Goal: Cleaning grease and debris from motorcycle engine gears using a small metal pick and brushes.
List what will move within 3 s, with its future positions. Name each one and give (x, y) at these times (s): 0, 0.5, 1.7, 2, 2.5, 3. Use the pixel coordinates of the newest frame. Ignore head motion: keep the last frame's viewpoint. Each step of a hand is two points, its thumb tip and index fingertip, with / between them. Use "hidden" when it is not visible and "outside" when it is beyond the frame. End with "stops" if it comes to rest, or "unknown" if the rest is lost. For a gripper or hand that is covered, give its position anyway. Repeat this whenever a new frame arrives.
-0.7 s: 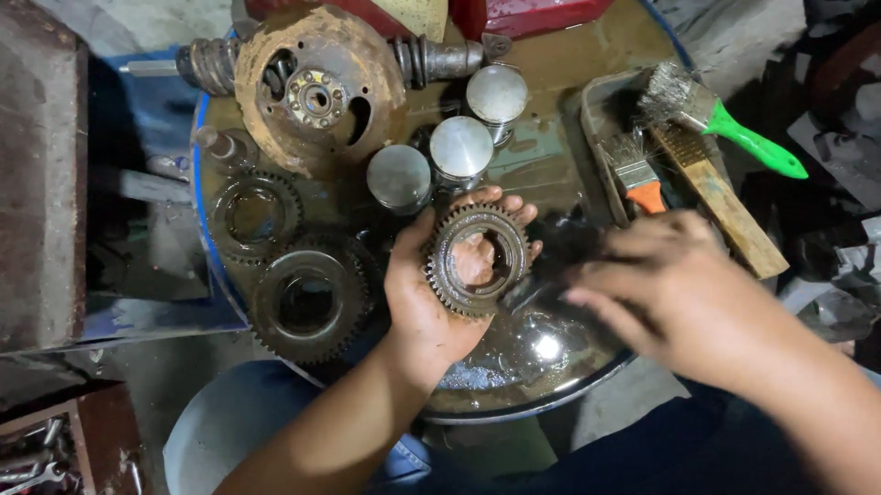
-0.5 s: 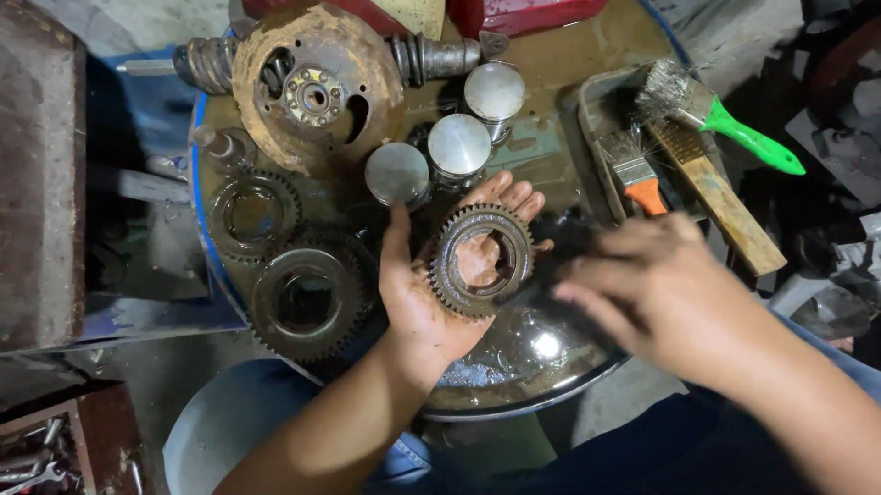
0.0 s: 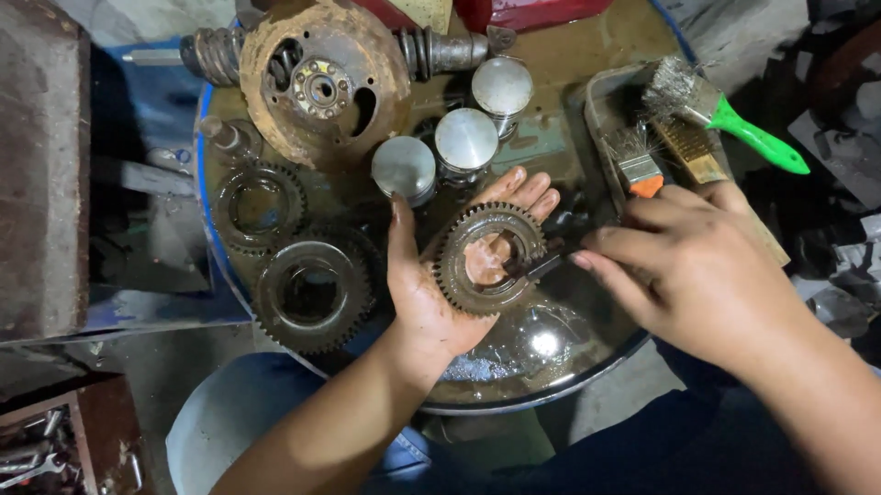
small dark metal pick tool: (557, 258) (549, 273) (547, 269) (559, 246) (550, 272) (542, 281)
left hand: (396, 198)/(522, 174) (407, 196)/(521, 175) (436, 206)/(522, 182) (440, 207)/(519, 184) (462, 220)/(527, 194) (468, 227)/(529, 196)
right hand: (585, 265)/(596, 260) (541, 308)/(560, 300) (543, 309)/(565, 292) (569, 272)/(592, 266) (542, 317)/(559, 295) (543, 325)/(551, 306)

